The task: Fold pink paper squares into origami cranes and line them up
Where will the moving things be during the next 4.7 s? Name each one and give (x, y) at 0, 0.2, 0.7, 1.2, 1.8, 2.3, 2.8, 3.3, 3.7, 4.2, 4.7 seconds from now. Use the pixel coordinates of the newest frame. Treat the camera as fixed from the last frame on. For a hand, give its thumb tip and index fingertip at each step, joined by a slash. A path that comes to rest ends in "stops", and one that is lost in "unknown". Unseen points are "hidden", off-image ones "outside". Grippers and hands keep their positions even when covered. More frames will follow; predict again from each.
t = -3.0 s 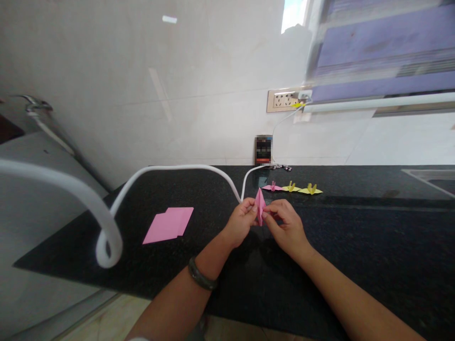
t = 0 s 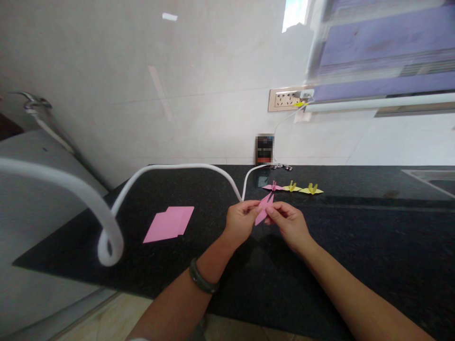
partly folded pink origami paper: (264, 209) (262, 210) (262, 213) (264, 215) (262, 214) (256, 206) (262, 210) (264, 213) (264, 216) (266, 218) (266, 222)
left hand: (262, 209)/(262, 203) (261, 208)/(261, 209) (262, 209)/(260, 213) (269, 219)/(260, 223) (265, 214)/(263, 213) (258, 205)/(253, 210) (264, 210)/(260, 211) (267, 214)/(262, 215) (270, 216)/(267, 218) (267, 218)/(267, 221) (267, 219)/(268, 223)
right hand: (269, 210)/(266, 211) (268, 212)/(266, 214) (267, 212)/(267, 218) (269, 211)/(271, 218) (268, 212)/(269, 219) (261, 222)/(266, 228) (263, 220)/(266, 224) (269, 212)/(269, 210) (269, 211)/(269, 211) (275, 206)/(272, 202) (267, 215)/(269, 218)

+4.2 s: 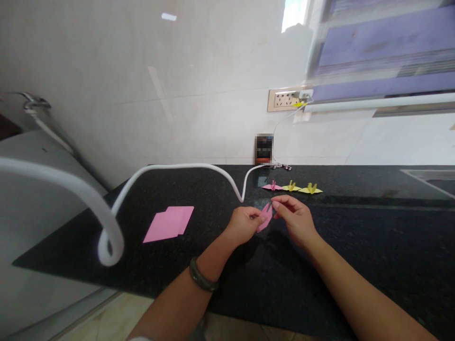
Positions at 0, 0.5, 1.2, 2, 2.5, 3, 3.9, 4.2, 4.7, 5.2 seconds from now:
left hand: (267, 217)/(266, 220) (267, 219)/(267, 223) (265, 215)/(267, 220) (256, 214)/(260, 217) (264, 214)/(266, 209) (263, 208)/(267, 214) (265, 210)/(269, 215) (266, 210)/(271, 216) (269, 214)/(274, 215) (269, 216)/(273, 220)
right hand: (274, 206)/(272, 201) (266, 215)/(268, 217) (269, 213)/(267, 205) (271, 214)/(268, 217) (269, 212)/(266, 212) (270, 209)/(266, 209) (270, 210)/(269, 213) stops

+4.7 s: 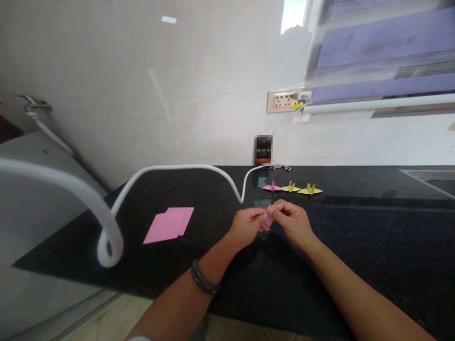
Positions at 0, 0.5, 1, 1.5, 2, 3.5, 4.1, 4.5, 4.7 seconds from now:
partly folded pink origami paper: (267, 219) (267, 221) (268, 223) (268, 224) (267, 224) (257, 207) (263, 215) stops
left hand: (268, 214)/(273, 215) (268, 217)/(273, 220) (267, 215)/(271, 221) (269, 216)/(272, 222) (269, 216)/(271, 220) (257, 204)/(258, 212) (261, 212)/(263, 210) (264, 214)/(266, 210) (261, 217)/(267, 211)
right hand: (271, 211)/(270, 216) (270, 212)/(270, 216) (271, 212)/(269, 216) (271, 210)/(271, 215) (269, 211)/(270, 215) (263, 219)/(269, 227) (267, 215)/(264, 209) stops

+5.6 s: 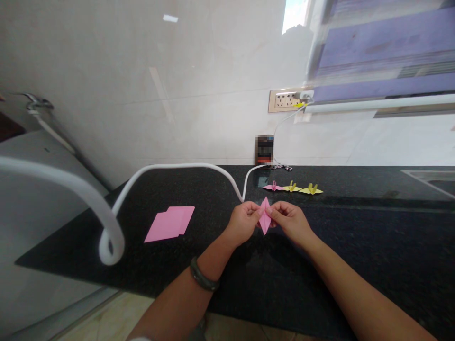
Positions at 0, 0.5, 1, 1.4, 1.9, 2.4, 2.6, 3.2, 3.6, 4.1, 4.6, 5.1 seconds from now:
partly folded pink origami paper: (265, 216) (264, 217) (264, 225) (262, 222) (262, 219) (265, 217) (267, 220) (262, 217) (266, 214) (265, 206) stops
left hand: (265, 210)/(263, 214) (265, 212)/(258, 202) (265, 211)/(265, 217) (264, 209)/(263, 214) (262, 205)/(266, 215) (266, 209)/(269, 217) (267, 212)/(264, 210) (261, 212)/(262, 210) (267, 220)/(265, 210) (268, 213)/(268, 210) stops
right hand: (269, 210)/(270, 215) (268, 210)/(267, 213) (265, 217)/(268, 224) (264, 217)/(267, 227) (268, 211)/(261, 210) (270, 209)/(269, 212) (268, 211)/(267, 211) (269, 216)/(263, 209) (270, 218)/(267, 210) stops

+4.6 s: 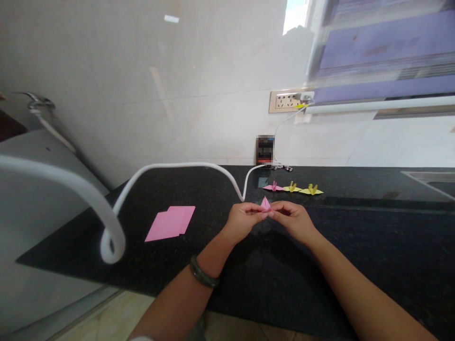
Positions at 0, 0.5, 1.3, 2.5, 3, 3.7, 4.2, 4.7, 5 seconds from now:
partly folded pink origami paper: (265, 206) (264, 207) (264, 208) (262, 213) (263, 214) (259, 219) (262, 214) stops
left hand: (268, 216)/(267, 211) (268, 215)/(266, 211) (265, 212)/(257, 206) (265, 211)/(263, 216) (265, 212)/(265, 215) (263, 210)/(263, 217) stops
right hand: (271, 214)/(268, 212) (272, 212)/(268, 211) (270, 212)/(268, 215) (264, 216)/(265, 222) (262, 219)/(263, 224) (260, 225)/(264, 231) (263, 219)/(261, 226) stops

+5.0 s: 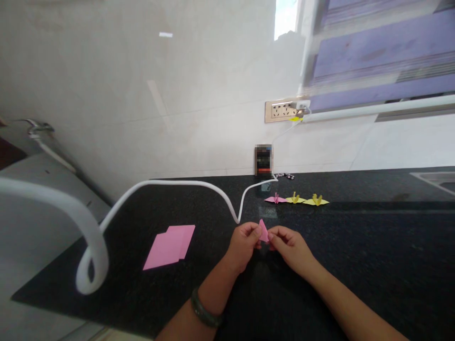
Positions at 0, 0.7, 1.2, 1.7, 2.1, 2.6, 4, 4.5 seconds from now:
partly folded pink origami paper: (263, 231) (269, 231) (269, 228) (272, 233) (271, 232) (273, 229) (275, 239) (279, 246)
left hand: (262, 228)/(265, 236) (270, 233)/(269, 231) (268, 234)/(272, 230) (267, 236)/(272, 237) (265, 236)/(273, 236) (269, 235)/(278, 235) (277, 239)/(273, 243) (282, 249)/(281, 253)
right hand: (270, 236)/(267, 241) (273, 234)/(273, 238) (275, 233)/(273, 237) (277, 236)/(271, 234) (278, 236)/(267, 229) (281, 234)/(271, 227) (277, 244)/(279, 250) (278, 236)/(281, 246)

